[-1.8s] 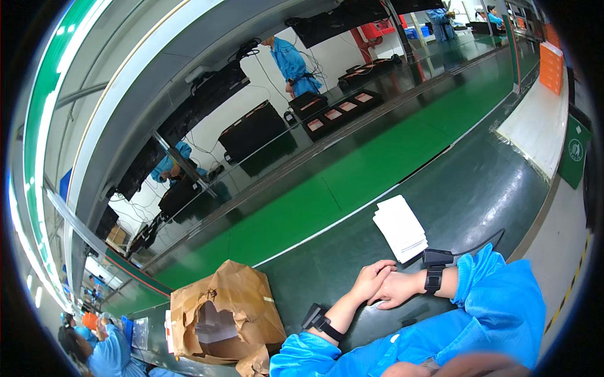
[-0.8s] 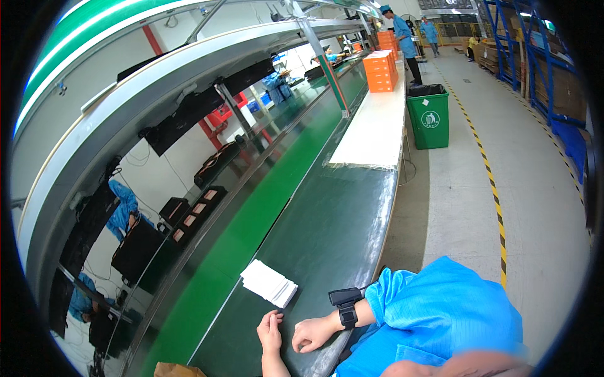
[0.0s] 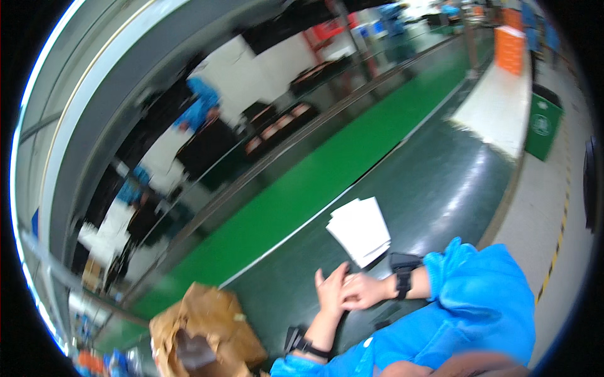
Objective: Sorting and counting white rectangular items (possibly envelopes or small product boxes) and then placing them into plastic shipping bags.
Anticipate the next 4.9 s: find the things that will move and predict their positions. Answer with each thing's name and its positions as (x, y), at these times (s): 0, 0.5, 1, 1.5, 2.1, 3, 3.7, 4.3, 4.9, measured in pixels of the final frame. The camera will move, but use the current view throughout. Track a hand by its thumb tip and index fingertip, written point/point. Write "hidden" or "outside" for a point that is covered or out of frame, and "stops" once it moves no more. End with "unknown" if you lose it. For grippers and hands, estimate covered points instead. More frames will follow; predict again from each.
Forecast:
stack of white booklets: (360, 231) (360, 231) (359, 232) (349, 243) (347, 259) (331, 262) (332, 256) (418, 202) (416, 200)
left hand: (350, 278)/(345, 262) (348, 277)/(339, 260) (341, 230)/(343, 231) (339, 236)/(343, 233) (343, 252)/(337, 247) (339, 263)/(293, 249) (346, 266)/(308, 249) (341, 270)/(320, 255) (333, 272)/(316, 257)
right hand: (345, 306)/(345, 301) (349, 309)/(344, 307) (380, 193)/(376, 194) (349, 234)/(344, 220) (354, 247)/(342, 233) (349, 263)/(332, 240) (343, 276)/(329, 240) (418, 198)/(414, 201) (382, 218)/(377, 193)

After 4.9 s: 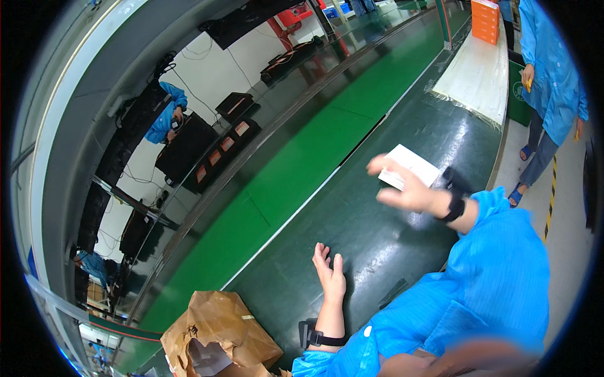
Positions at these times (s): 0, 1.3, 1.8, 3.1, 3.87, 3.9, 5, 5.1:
stack of white booklets: hidden hidden hidden hidden hidden hidden (301, 307) (324, 279)
left hand: (337, 254)/(317, 242) (223, 341)/(201, 339) (237, 334)/(215, 331) (283, 307)/(262, 299) (270, 320)/(250, 312) (270, 321)/(249, 314) (302, 337)/(284, 314) (324, 305)/(319, 282)
right hand: (380, 194)/(373, 168) (353, 286)/(349, 285) (345, 288)/(339, 288) (342, 288)/(337, 287) (338, 290)/(333, 290) (338, 291)/(333, 290) (331, 257)/(321, 294) (329, 240)/(313, 273)

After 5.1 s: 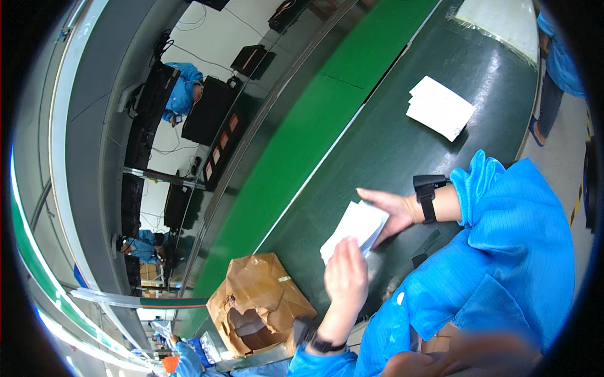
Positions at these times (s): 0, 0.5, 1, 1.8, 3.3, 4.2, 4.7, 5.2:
stack of white booklets: (356, 231) (373, 198) (378, 209) (372, 207) (368, 190) (369, 194) (353, 190) (356, 191)
white booklet: hidden hidden hidden hidden hidden (389, 193) (393, 190) (376, 202)
left hand: (355, 259)/(348, 237) (374, 223)/(351, 200) (378, 229)/(353, 194) (334, 225)/(308, 209) (371, 213)/(353, 194) (356, 208)/(351, 196) (353, 209)/(344, 194) (355, 215)/(337, 202)
right hand: (359, 187)/(345, 223) (375, 183)/(369, 185) (373, 188)/(367, 197) (376, 186)/(367, 189) (387, 171)/(374, 149) (384, 175)/(378, 157) (392, 160)/(384, 163) (371, 179)/(367, 173)

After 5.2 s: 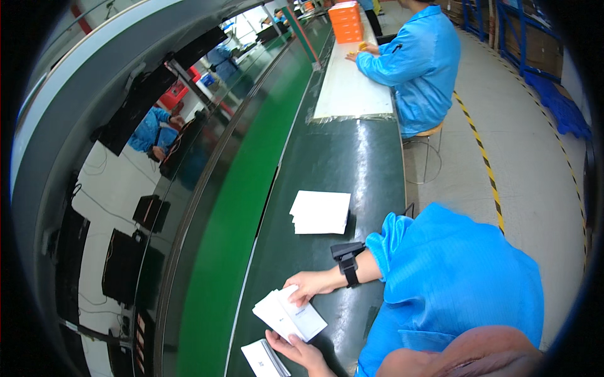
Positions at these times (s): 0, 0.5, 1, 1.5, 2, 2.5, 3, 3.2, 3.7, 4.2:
stack of white booklets: (279, 314) (274, 316) (283, 325) (289, 311) (319, 260) (315, 258) (316, 245) stops
left hand: (291, 333)/(269, 329) (279, 336)/(270, 333) (293, 332)/(280, 327) (322, 322)/(292, 315) (325, 317)/(297, 310) (325, 317)/(301, 308) stops
right hand: (289, 299)/(284, 295) (277, 293)/(274, 267) (305, 324)/(284, 312) (306, 323)/(286, 305) (329, 270)/(319, 247) (330, 280)/(304, 260) (328, 253)/(307, 241) (334, 215)/(326, 191) (329, 224)/(316, 208) (331, 259)/(326, 236)

